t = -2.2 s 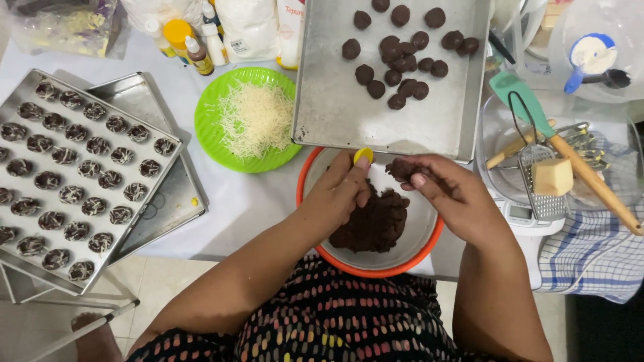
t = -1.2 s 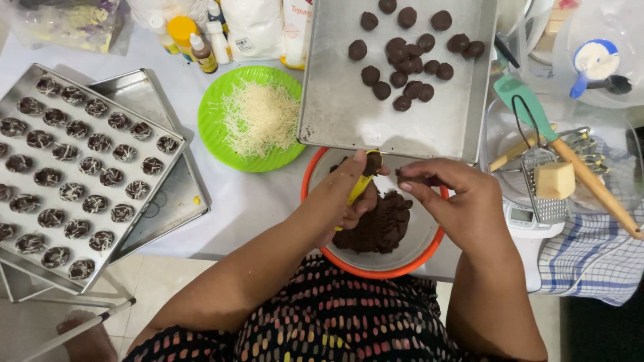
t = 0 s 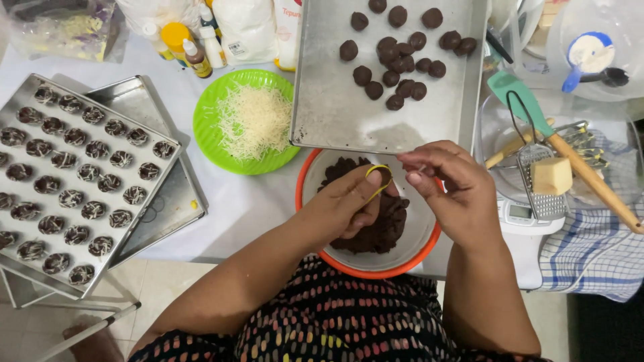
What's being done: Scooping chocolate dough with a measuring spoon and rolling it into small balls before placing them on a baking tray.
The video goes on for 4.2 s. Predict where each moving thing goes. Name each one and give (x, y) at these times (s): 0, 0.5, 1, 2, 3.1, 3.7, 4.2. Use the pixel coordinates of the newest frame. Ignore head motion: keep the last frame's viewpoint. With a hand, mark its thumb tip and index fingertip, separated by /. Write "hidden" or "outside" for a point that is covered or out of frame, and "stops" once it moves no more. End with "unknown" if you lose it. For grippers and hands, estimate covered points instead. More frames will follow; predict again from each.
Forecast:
yellow measuring spoon: (374, 183) (362, 173) (365, 196) (351, 183) (358, 192) (366, 199) (361, 201)
chocolate dough ball: (381, 176) (371, 170) (380, 177) (365, 161) (370, 169) hidden hidden
left hand: (376, 173)/(394, 184) (370, 169)/(380, 189) (366, 164)/(385, 193) (343, 143)/(384, 173) (352, 154)/(378, 190) (375, 173)/(371, 222) (361, 166)/(386, 199)
right hand: (405, 173)/(405, 157) (396, 181)/(400, 174) (379, 181)/(388, 163) (405, 176)/(392, 164) (390, 190)/(377, 157) (374, 185)/(373, 173) (381, 182)/(374, 173)

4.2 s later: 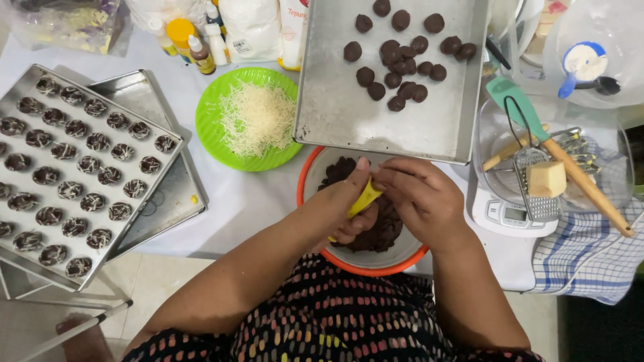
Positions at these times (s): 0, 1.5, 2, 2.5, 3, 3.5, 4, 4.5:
yellow measuring spoon: (363, 199) (347, 170) (357, 172) (368, 181) (366, 165) (356, 184) (355, 194) (356, 194)
chocolate dough ball: hidden hidden hidden (398, 170) (382, 171) (364, 161) (369, 173) (370, 171)
left hand: (364, 164)/(387, 197) (341, 136)/(377, 161) (355, 142)/(381, 167) (370, 155)/(383, 167) (375, 161)/(381, 168) (361, 156)/(380, 168) (351, 154)/(378, 178) (361, 155)/(380, 186)
right hand: (384, 180)/(377, 170) (381, 230)/(380, 197) (393, 204)/(385, 197) (384, 204)/(393, 148) (375, 180)/(377, 152) (399, 167)/(398, 148) (358, 183)/(363, 155) (374, 173)/(373, 162)

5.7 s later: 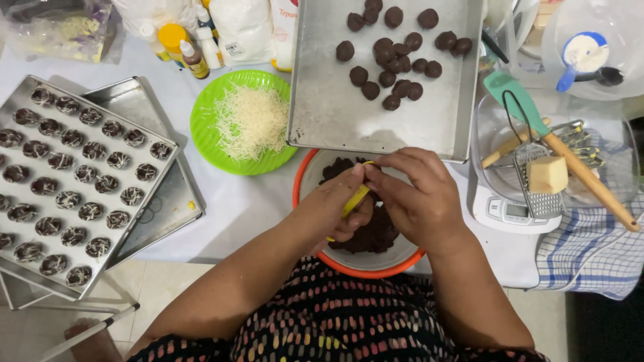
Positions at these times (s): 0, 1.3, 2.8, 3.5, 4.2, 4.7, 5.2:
yellow measuring spoon: (355, 197) (350, 192) (350, 186) (356, 182) (342, 166) (339, 166) (354, 167)
chocolate dough ball: hidden (363, 168) (366, 166) (371, 162) (366, 44) stops
left hand: (360, 162)/(380, 181) (352, 158)/(375, 169) (346, 143)/(385, 176) (353, 148)/(379, 176) (334, 129)/(374, 153) (331, 129)/(370, 152) (353, 150)/(364, 151)
right hand: (372, 177)/(368, 171) (363, 191)/(363, 149) (375, 194)/(384, 148) (370, 160)/(368, 148) (403, 86)/(413, 34) (388, 209)/(373, 189) (396, 176)/(398, 144)

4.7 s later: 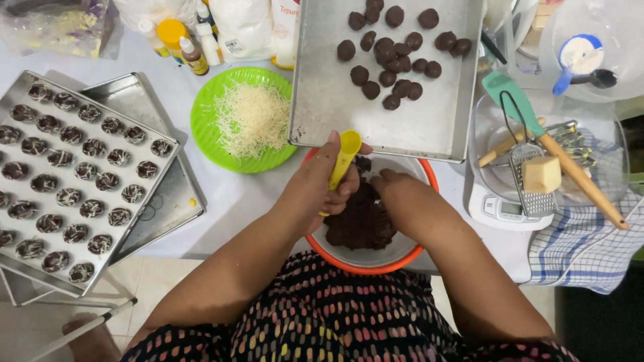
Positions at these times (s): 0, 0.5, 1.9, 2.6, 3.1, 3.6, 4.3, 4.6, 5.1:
yellow measuring spoon: (342, 165) (357, 166) (353, 194) (359, 190) (350, 184) (350, 183) (349, 186) (355, 191) (355, 195)
chocolate dough ball: hidden (395, 167) (373, 169) (371, 165) (364, 160) (360, 158) (361, 163) (371, 169) (371, 171)
left hand: (335, 129)/(373, 151) (356, 150)/(365, 150) (353, 152)/(373, 188) (366, 160)/(382, 165) (349, 146)/(376, 174) (351, 147)/(371, 163) (354, 154)/(372, 154) (356, 152)/(384, 178) (357, 155)/(377, 191)
right hand: (388, 206)/(374, 187) (398, 176)/(400, 145) (367, 174)/(375, 152) (378, 166)/(374, 163) (388, 173)/(386, 155) (374, 183)/(367, 147) (365, 187)/(360, 149) (364, 192)/(374, 148) (361, 181)/(370, 166)

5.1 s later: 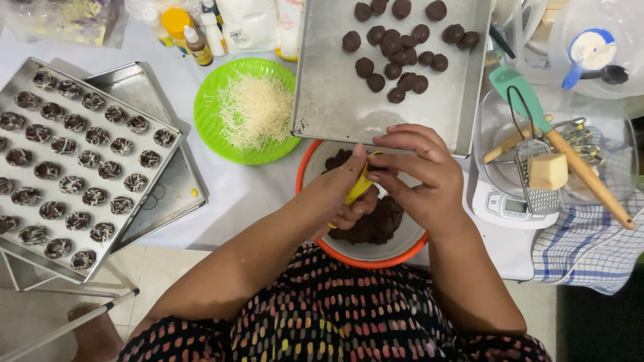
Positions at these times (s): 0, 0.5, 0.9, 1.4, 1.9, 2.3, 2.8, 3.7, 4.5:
yellow measuring spoon: (357, 187) (357, 183) (360, 186) (355, 174) (354, 178) (351, 178) (352, 176) (363, 187) (359, 181)
left hand: (359, 147)/(379, 184) (360, 148)/(386, 172) (366, 156)/(382, 154) (358, 147)/(380, 157) (358, 145)/(376, 149) (353, 142)/(380, 153) (349, 136)/(380, 169) (360, 146)/(387, 178) (360, 142)/(381, 175)
right hand: (363, 172)/(372, 157) (382, 156)/(388, 144) (367, 168)/(380, 137) (392, 174)/(399, 147) (397, 161)/(366, 143) (397, 160)/(374, 141) (392, 173)/(393, 156) (385, 162)/(389, 144) (378, 160)/(376, 155)

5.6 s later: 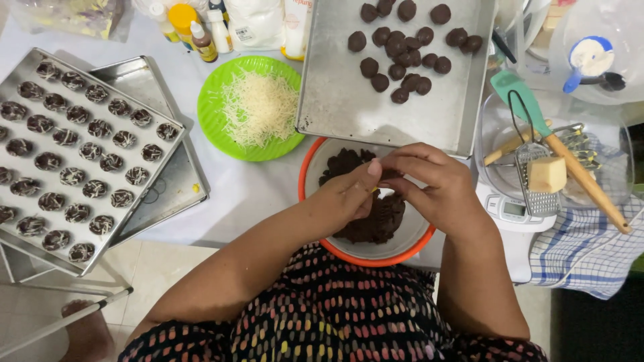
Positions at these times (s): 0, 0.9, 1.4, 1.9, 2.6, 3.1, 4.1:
yellow measuring spoon: (373, 189) (360, 172) (347, 164) (345, 164) (351, 162) (353, 151) (376, 163)
chocolate dough ball: hidden (417, 151) (390, 141) (369, 25) stops
left hand: (375, 169)/(396, 175) (356, 135)/(388, 166) (344, 131)/(377, 154) (340, 132)/(372, 157) (348, 129)/(377, 151) (348, 132)/(370, 146) (384, 160)/(390, 162)
right hand: (387, 176)/(384, 161) (408, 161)/(417, 136) (388, 157)/(382, 131) (421, 89)/(407, 80) (387, 186)/(371, 167) (384, 181)/(381, 166) (384, 171)/(385, 160)

